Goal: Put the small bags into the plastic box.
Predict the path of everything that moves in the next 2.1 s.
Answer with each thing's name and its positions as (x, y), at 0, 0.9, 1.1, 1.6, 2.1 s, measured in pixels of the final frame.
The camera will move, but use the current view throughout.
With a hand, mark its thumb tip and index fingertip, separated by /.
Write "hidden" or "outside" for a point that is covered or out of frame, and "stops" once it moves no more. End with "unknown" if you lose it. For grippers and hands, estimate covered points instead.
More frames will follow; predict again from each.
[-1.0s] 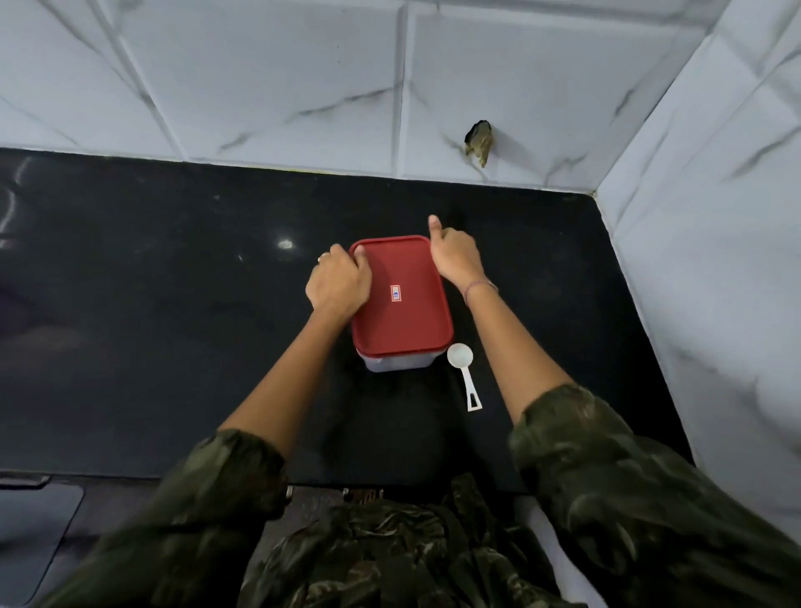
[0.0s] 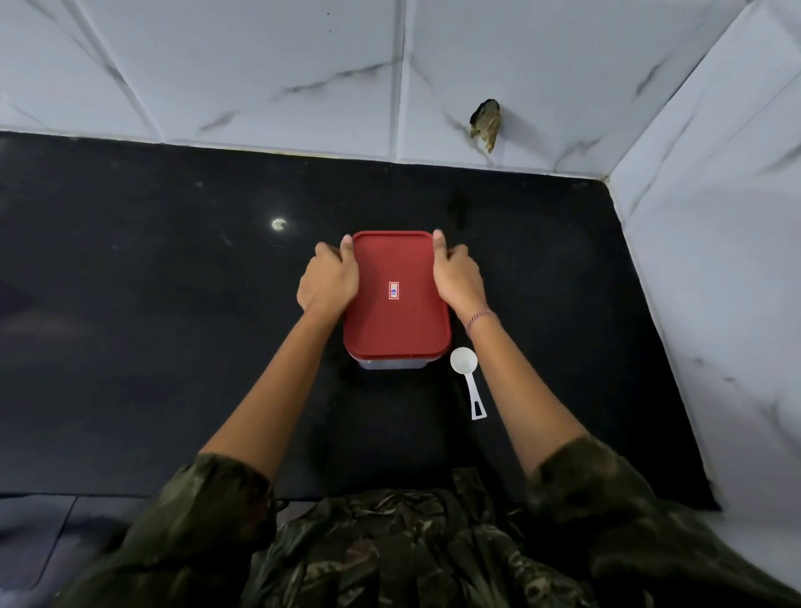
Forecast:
white plastic measuring spoon: (469, 377) (469, 377) (469, 377) (467, 373) (474, 320)
left hand: (345, 236)/(334, 257) (344, 289)/(356, 315) (325, 345)/(344, 355) (470, 415)/(489, 410) (484, 362)/(489, 348)
right hand: (437, 232)/(442, 256) (443, 285)/(430, 314) (466, 296)/(448, 336) (479, 400)/(483, 394) (485, 345)/(483, 346)

